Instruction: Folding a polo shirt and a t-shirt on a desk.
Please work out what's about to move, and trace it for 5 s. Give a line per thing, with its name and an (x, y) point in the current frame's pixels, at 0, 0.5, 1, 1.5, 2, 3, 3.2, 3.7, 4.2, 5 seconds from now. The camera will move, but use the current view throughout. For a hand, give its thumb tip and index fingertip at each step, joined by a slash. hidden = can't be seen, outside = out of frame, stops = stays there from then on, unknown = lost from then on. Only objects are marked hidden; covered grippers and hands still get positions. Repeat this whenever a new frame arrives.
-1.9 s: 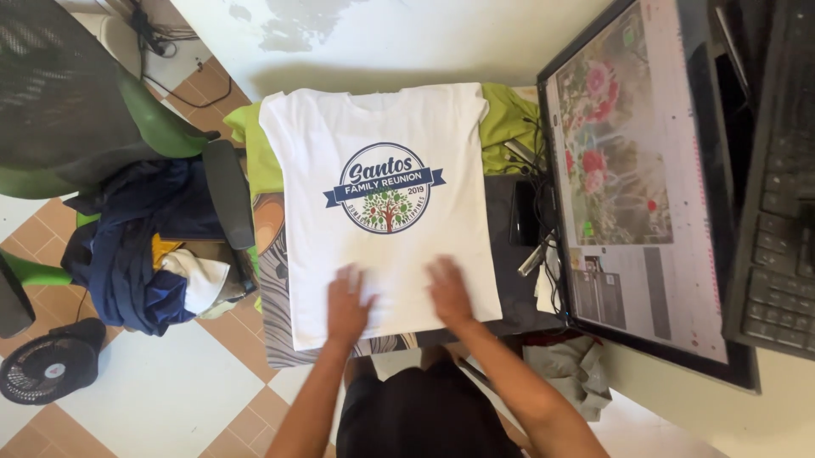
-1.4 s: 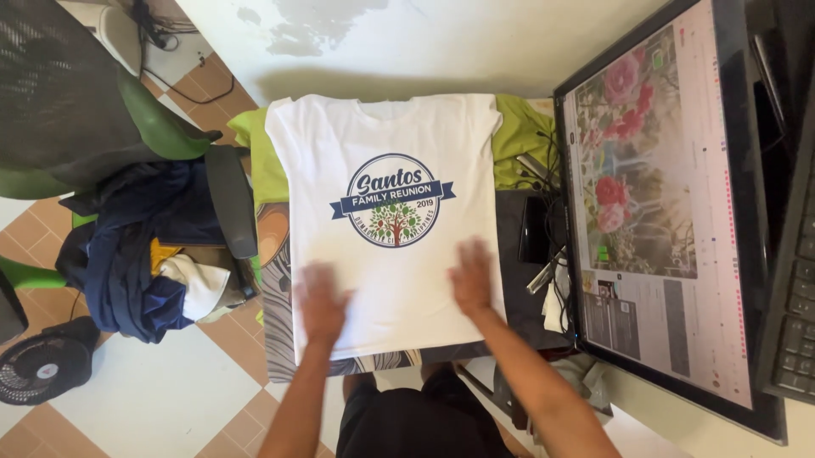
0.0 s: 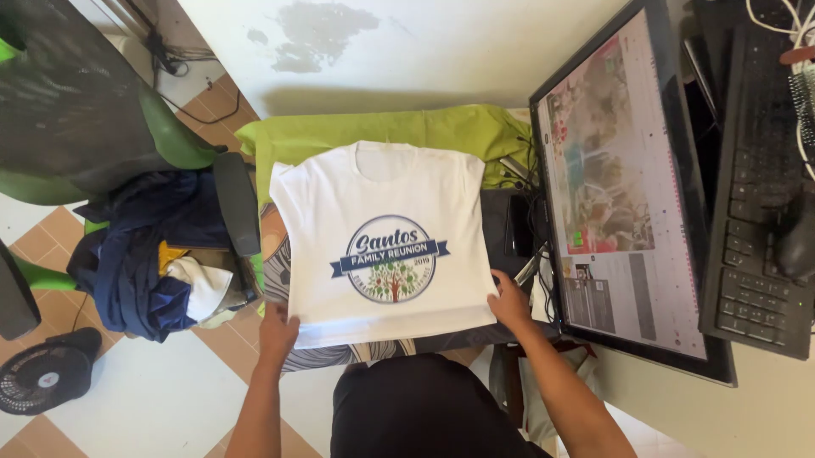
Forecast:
white Santos Family Reunion t-shirt: (385, 244) (387, 262) (386, 258) (391, 256) (394, 256) (389, 256) (391, 250) (397, 211) (389, 259) (397, 281)
left hand: (296, 316)/(284, 307) (387, 306)/(380, 280) (386, 284)/(374, 253) (378, 248)/(367, 217) (363, 211)/(341, 183) (312, 287)/(309, 290) (298, 234)/(296, 229) (300, 259)/(298, 257) (307, 299)/(298, 295) (403, 293)/(408, 276)
right hand: (488, 296)/(492, 270) (407, 300)/(406, 274) (407, 278)/(405, 250) (418, 248)/(420, 220) (433, 204)/(442, 178) (472, 271)/(470, 266) (485, 216)/(484, 211) (499, 246)/(498, 237) (474, 298)/(485, 298) (436, 313)/(424, 291)

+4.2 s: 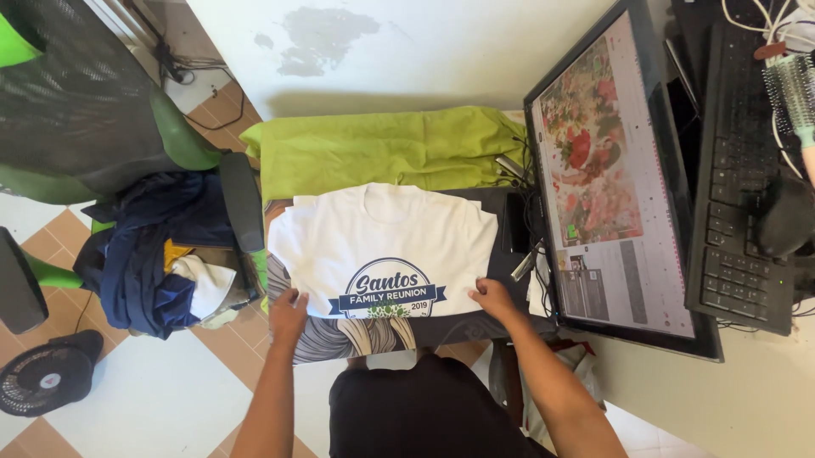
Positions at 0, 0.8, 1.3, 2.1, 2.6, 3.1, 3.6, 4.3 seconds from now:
white Santos Family Reunion t-shirt: (386, 254) (392, 267) (394, 271) (381, 258) (353, 132) (360, 191) (358, 208) (358, 214)
left hand: (306, 292)/(298, 290) (398, 279)/(403, 262) (319, 246)/(321, 235) (292, 247)/(292, 234) (239, 185)/(241, 159) (265, 283)/(277, 256) (272, 330)/(285, 309) (266, 278)/(260, 263)
right hand: (468, 292)/(479, 292) (429, 297)/(418, 277) (465, 252)/(463, 243) (477, 213)/(474, 210) (513, 154)/(501, 139) (481, 256)/(472, 249) (491, 287)/(484, 284) (482, 252)/(484, 246)

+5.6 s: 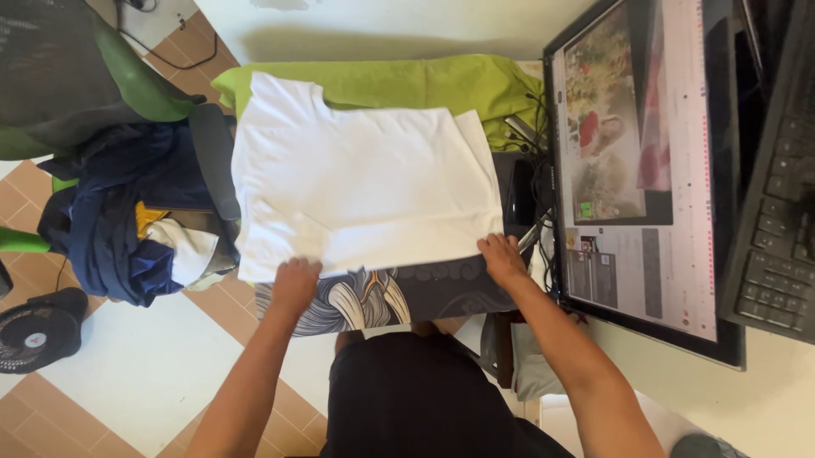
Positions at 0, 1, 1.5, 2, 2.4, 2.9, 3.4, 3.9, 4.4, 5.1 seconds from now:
white Santos Family Reunion t-shirt: (367, 188) (379, 222) (371, 220) (352, 211) (342, 209) (357, 209) (366, 213) (383, 202) (389, 211) (377, 241)
left hand: (311, 277)/(316, 271) (391, 302)/(396, 285) (378, 298)/(382, 278) (259, 287)/(255, 282) (238, 276)/(220, 280) (271, 237)/(286, 254) (297, 246)/(287, 238) (330, 148)/(345, 124) (313, 148)/(320, 144) (294, 252)/(303, 240)
right hand: (492, 258)/(480, 246) (489, 281)/(491, 266) (481, 288)/(485, 265) (296, 256)/(285, 230) (303, 219)/(309, 207) (327, 265)/(303, 262) (389, 233)/(385, 221) (485, 150)/(479, 125) (502, 150)/(504, 142) (503, 244)/(494, 239)

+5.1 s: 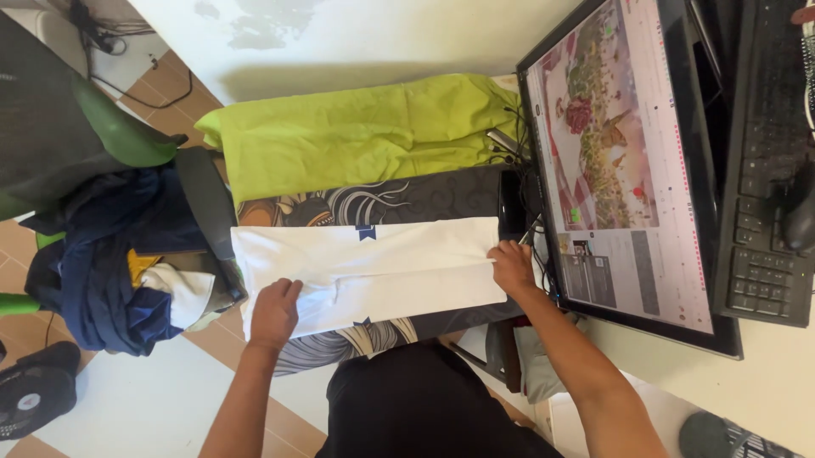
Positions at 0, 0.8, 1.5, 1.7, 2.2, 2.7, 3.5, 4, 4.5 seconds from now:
white Santos Family Reunion t-shirt: (373, 274) (363, 282) (365, 281) (366, 283) (385, 279) (379, 282) (344, 288) (340, 287) (352, 281)
left hand: (292, 295)/(299, 283) (295, 302)/(295, 276) (282, 304)/(267, 281) (312, 312)/(305, 294) (400, 291)/(393, 264) (438, 302)/(435, 275) (382, 278)/(380, 283) (368, 289)/(360, 277) (399, 292)/(387, 259)
right hand: (496, 262)/(488, 258) (318, 304)/(312, 276) (336, 273)/(334, 257) (375, 277)/(372, 261) (470, 257)/(464, 235) (488, 268)/(508, 257) (401, 299)/(403, 274) (416, 292)/(436, 266) (443, 272)/(450, 266)

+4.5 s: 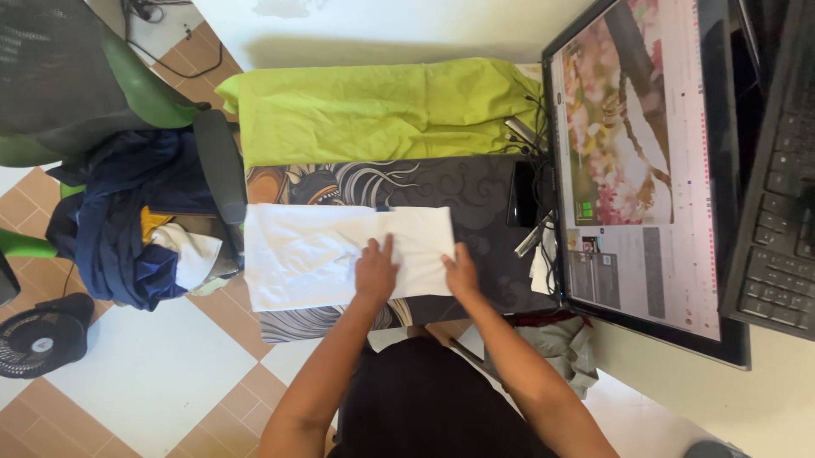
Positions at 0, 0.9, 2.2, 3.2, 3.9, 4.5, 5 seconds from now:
white Santos Family Reunion t-shirt: (350, 254) (366, 260) (355, 263) (388, 245) stops
left hand: (396, 269)/(387, 236) (346, 255)/(347, 260) (320, 250)/(310, 224) (338, 262)/(320, 245) (365, 225)/(360, 226) (338, 237)/(323, 225) (359, 250)/(347, 241)
right hand: (443, 255)/(451, 250) (351, 304)/(347, 272) (370, 265)/(389, 255) (375, 307)/(369, 285) (416, 239)/(415, 231) (425, 246)/(438, 236) (415, 256)/(429, 251)

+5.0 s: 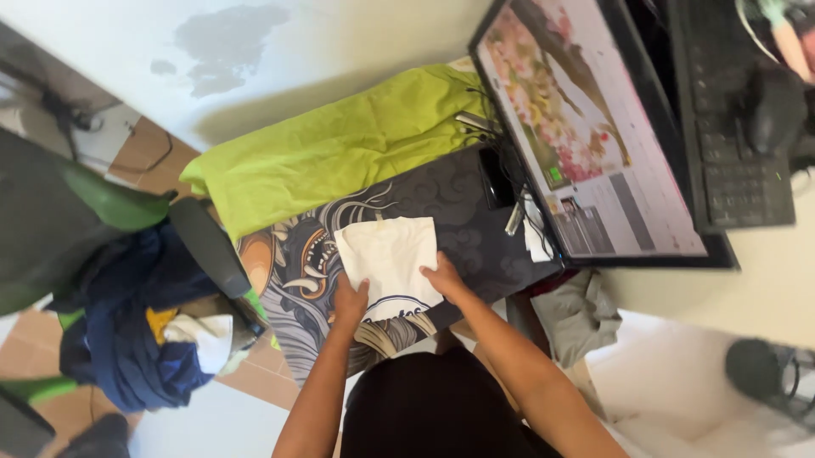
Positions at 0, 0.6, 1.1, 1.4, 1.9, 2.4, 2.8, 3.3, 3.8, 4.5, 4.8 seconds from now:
white Santos Family Reunion t-shirt: (390, 267) (435, 303) (517, 354) (571, 355) (609, 338) (590, 327) (602, 330) (579, 296) stops
left hand: (366, 279)/(353, 275) (426, 317)/(428, 301) (549, 362)/(550, 348) (621, 355)/(619, 340) (662, 328)/(665, 319) (627, 330)/(621, 302) (639, 346)/(633, 331) (663, 338)/(654, 326) (552, 359)/(538, 347) outside outside
right hand: (420, 268)/(431, 259) (491, 325)/(492, 301) (596, 404)/(599, 375) (661, 413)/(664, 387) (703, 384)/(705, 368) (655, 377)/(660, 367) (668, 384)/(671, 375) (663, 358)/(659, 348) (588, 356)/(580, 343) outside outside

